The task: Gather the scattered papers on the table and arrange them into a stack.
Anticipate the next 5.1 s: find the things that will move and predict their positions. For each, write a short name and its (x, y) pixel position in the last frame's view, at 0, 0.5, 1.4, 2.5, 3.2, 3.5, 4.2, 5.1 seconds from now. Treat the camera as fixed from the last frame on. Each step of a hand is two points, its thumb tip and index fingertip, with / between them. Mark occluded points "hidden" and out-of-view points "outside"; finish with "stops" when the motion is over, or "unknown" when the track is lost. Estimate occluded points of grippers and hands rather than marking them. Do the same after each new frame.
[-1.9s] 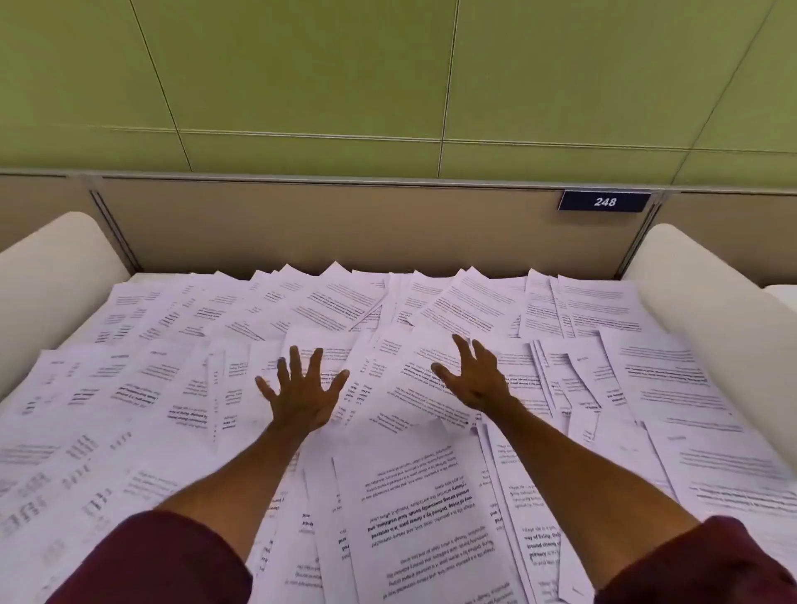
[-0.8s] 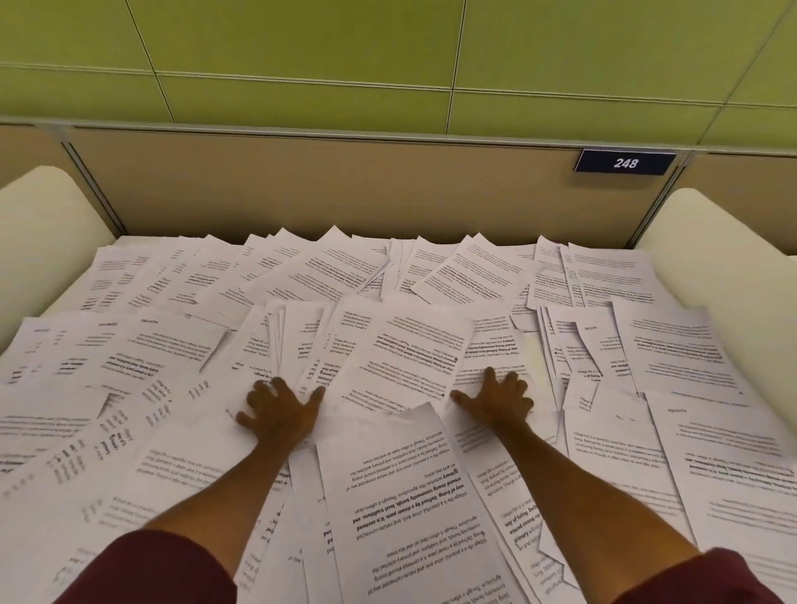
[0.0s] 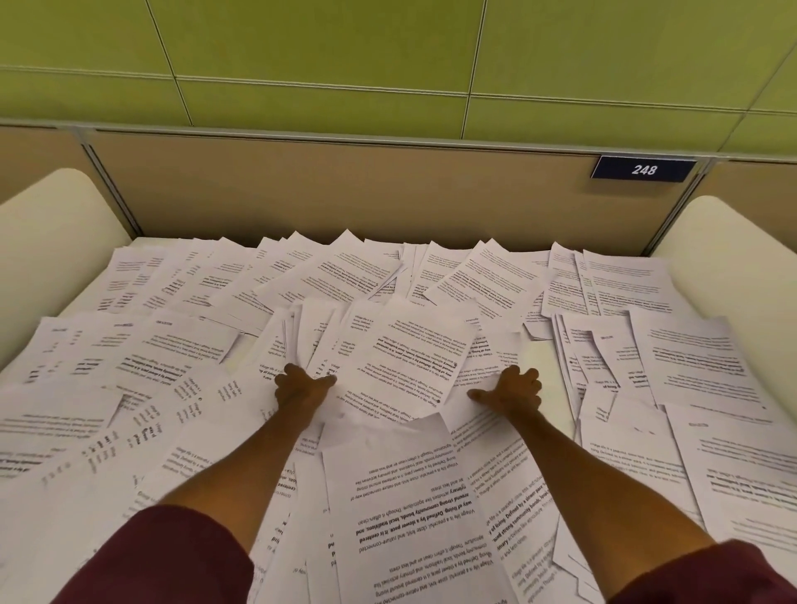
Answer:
stack of printed papers: (405, 411) (403, 405) (420, 407) (419, 399) (426, 411) (423, 419) (430, 407) (412, 403)
left hand: (335, 378)/(292, 374) (345, 404)/(321, 377) (341, 381)/(334, 363) (394, 353)/(376, 335) (368, 412)/(346, 365) (358, 341)/(337, 333) (344, 365)/(332, 370) (322, 380)/(300, 375)
right hand: (470, 392)/(511, 376) (464, 395)/(496, 381) (475, 359)/(480, 356) (443, 372)/(448, 346) (463, 377)/(472, 354) (465, 382)/(472, 357) (448, 387)/(464, 364) (475, 375)/(500, 377)

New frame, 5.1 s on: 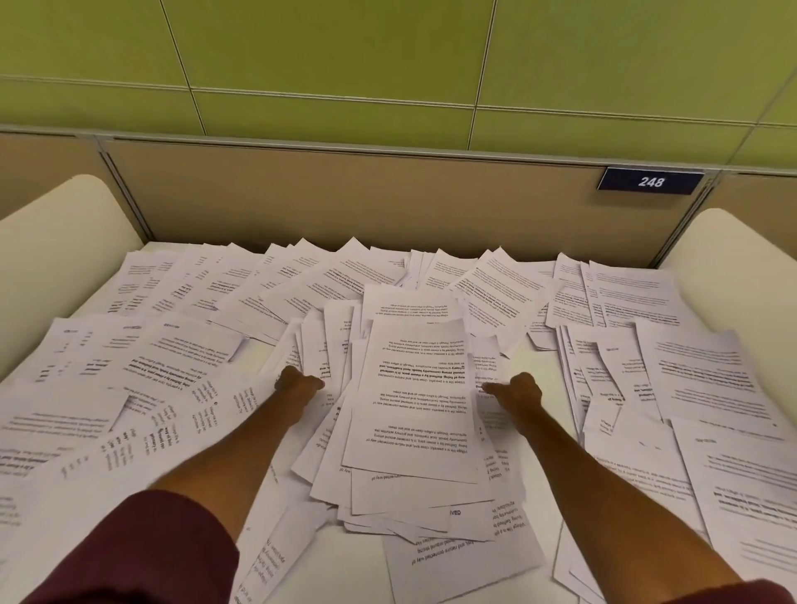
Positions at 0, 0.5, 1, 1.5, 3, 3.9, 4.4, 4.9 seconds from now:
stack of printed papers: (413, 411) (419, 402) (423, 403) (425, 405) (439, 403) (435, 407) (447, 397) (500, 184)
small sheaf of printed pages: (318, 361) (329, 359) (336, 351) (285, 290) hidden hidden hidden hidden
few curled printed sheets: (492, 399) (495, 383) (504, 387) (507, 388) (617, 324) hidden hidden hidden
left hand: (325, 385)/(303, 380) (336, 387)/(332, 382) (306, 370)/(310, 350) (232, 311)/(225, 287) (388, 403)/(363, 375) (396, 381)/(367, 375) (413, 382)/(400, 359) (428, 243)/(401, 223)
right hand: (477, 384)/(503, 386) (458, 388)/(476, 384) (481, 391)/(504, 384) (485, 394)/(507, 385) (660, 354)/(668, 345) (479, 396)/(503, 389) (484, 394)/(485, 377) (518, 267)/(528, 250)

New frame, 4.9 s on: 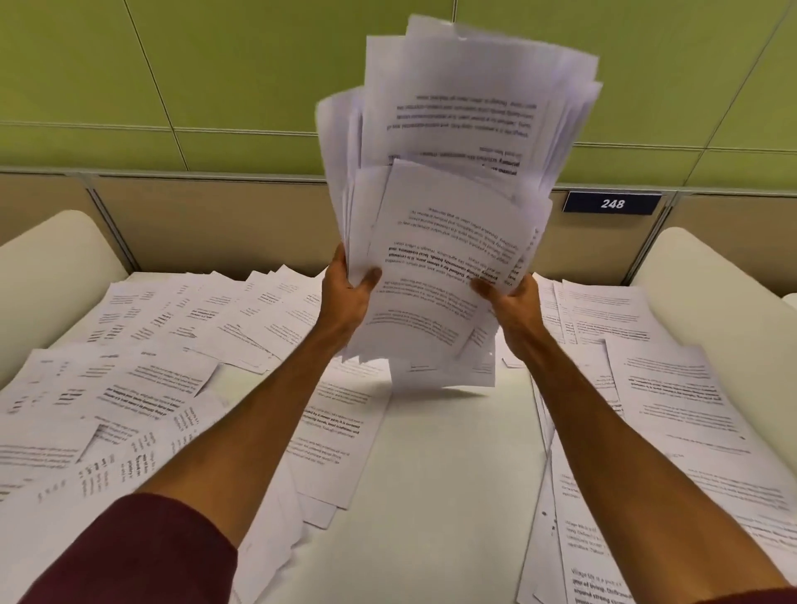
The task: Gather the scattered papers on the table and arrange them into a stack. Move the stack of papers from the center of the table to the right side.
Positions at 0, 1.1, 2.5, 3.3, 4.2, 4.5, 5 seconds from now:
stack of printed papers: (448, 212) (439, 292) (424, 275) (413, 324) (492, 442) (529, 477) (553, 485)
left hand: (384, 268)/(359, 249) (388, 324)/(373, 315) (390, 283)/(381, 282) (388, 315)/(368, 308) (452, 433)/(450, 409) (493, 458)/(493, 433) (509, 458)/(516, 448)
right hand: (471, 288)/(480, 273) (475, 296)/(485, 286) (470, 284)/(481, 275) (456, 331)/(459, 320) (574, 408)/(581, 416) (664, 502)/(701, 501) (711, 536)/(774, 542)

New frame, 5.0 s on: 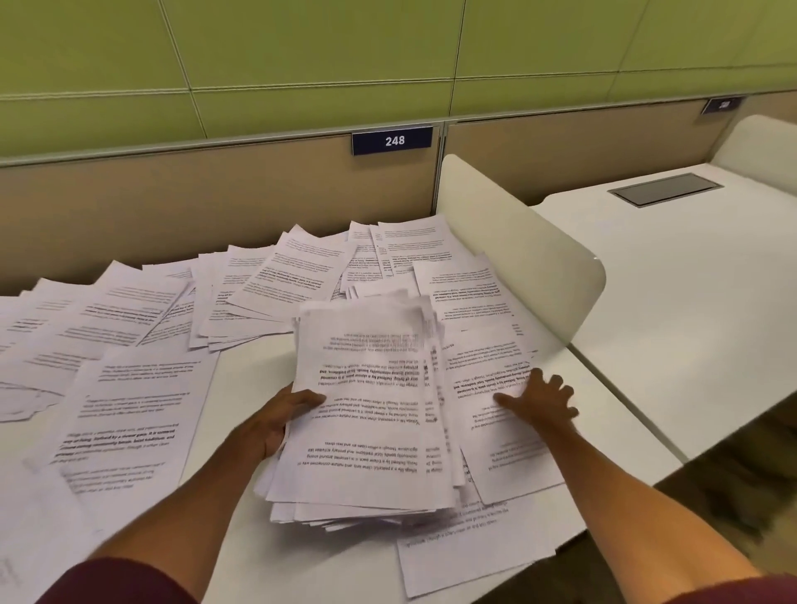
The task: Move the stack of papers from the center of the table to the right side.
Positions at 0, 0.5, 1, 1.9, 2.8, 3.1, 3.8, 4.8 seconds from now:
stack of printed papers: (370, 408) (403, 414) (408, 424) (365, 283) (363, 270) (370, 266) (381, 248) (420, 344)
left hand: (326, 400)/(333, 389) (352, 398)/(347, 387) (373, 399)/(351, 402) (317, 282)/(325, 283) (324, 260)/(310, 244) (329, 253)/(318, 238) (343, 253)/(323, 242) (380, 326)/(351, 327)
right hand: (494, 397)/(534, 383) (478, 362)/(491, 373) (437, 402)/(461, 389) (411, 280)/(411, 268) (413, 245)/(417, 235) (410, 257)/(414, 243) (405, 254)/(414, 246) (468, 323)/(494, 307)

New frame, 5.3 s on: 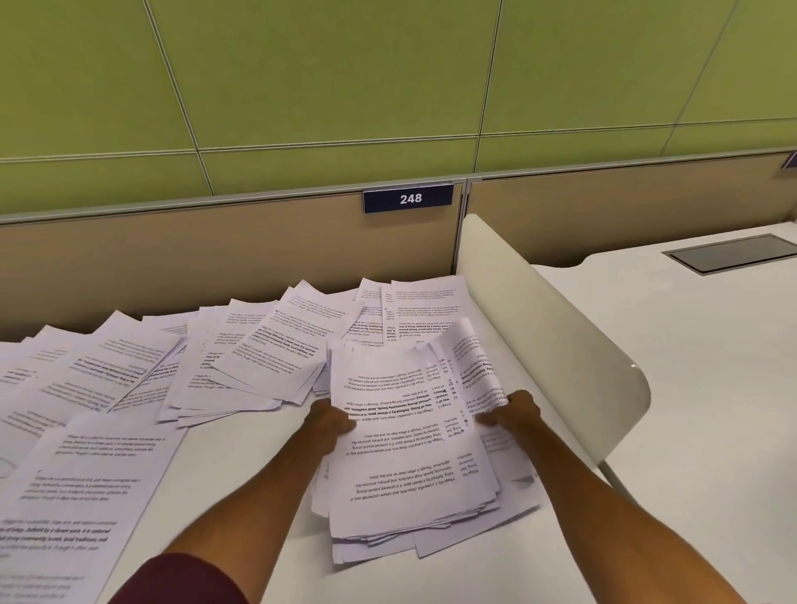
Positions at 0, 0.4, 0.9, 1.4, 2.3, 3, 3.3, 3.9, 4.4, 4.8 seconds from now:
stack of printed papers: (405, 442) (380, 443) (369, 461) (379, 445) (363, 310) (318, 397) (303, 384) (315, 382) (318, 401) (315, 426)
loose printed sheets: (486, 392) (489, 309) (421, 380) hidden hidden hidden hidden hidden hidden hidden
fanned bunch of printed pages: (413, 311) (413, 311) (413, 311) (413, 311) (413, 311) (413, 311) (372, 280) (348, 268) (323, 267) (317, 291)
left hand: (354, 428)/(339, 413) (329, 429)/(315, 413) (325, 416)/(317, 413) (343, 436)/(333, 414) (335, 326)/(298, 319) (279, 401)/(272, 393) (268, 380)/(260, 371) (279, 376)/(270, 367) (275, 399)/(266, 390) (268, 423)/(257, 411)
right hand: (477, 421)/(504, 407) (517, 325)/(524, 323) (441, 381)/(458, 366) (405, 425)/(439, 404) (388, 333)/(404, 308) (417, 351)/(437, 346) (428, 355)/(450, 342) (408, 357)/(438, 348) (392, 354)/(420, 350) (388, 380)/(403, 373)

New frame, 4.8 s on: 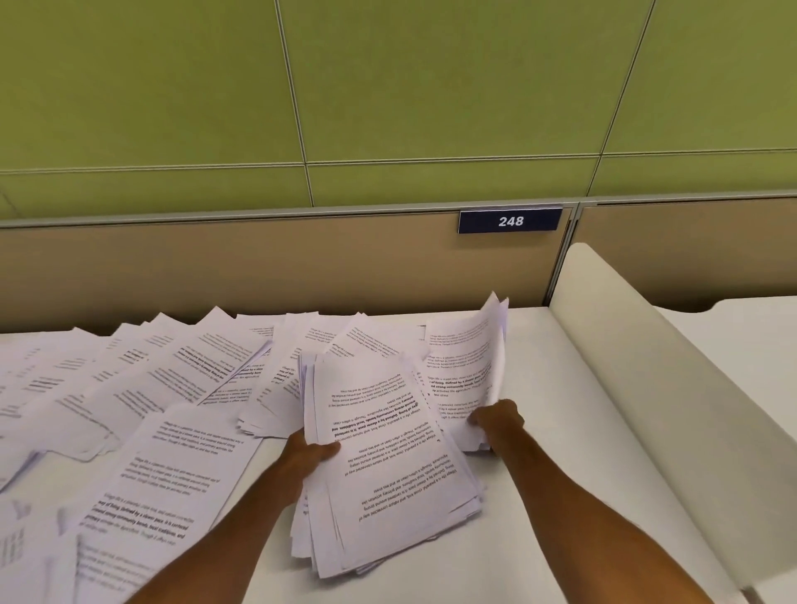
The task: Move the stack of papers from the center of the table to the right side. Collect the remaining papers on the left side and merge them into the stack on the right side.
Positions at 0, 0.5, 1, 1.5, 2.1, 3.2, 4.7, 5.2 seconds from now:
stack of printed papers: (386, 458) (383, 467) (387, 482) (412, 487) (406, 473) (426, 428) (429, 470) (415, 461)
fanned bunch of printed pages: (463, 371) (560, 383) (494, 558) outside hidden hidden hidden hidden
uneven bunch of printed pages: (293, 361) (293, 361) (293, 361) (293, 361) (293, 361) (315, 381) (379, 408) (409, 460)
left hand: (341, 447)/(330, 431) (338, 455)/(330, 439) (352, 464)/(346, 449) (371, 474)/(360, 458) (366, 467)/(360, 441) (311, 405)/(294, 403) (319, 449)/(318, 419) (357, 463)/(343, 430)
right hand: (470, 422)/(485, 415) (547, 396)/(555, 387) (515, 468)/(529, 451) (474, 520)/(485, 482) (453, 457)/(479, 442) (459, 441)/(460, 431) (479, 409)/(458, 426) (449, 441)/(449, 424)

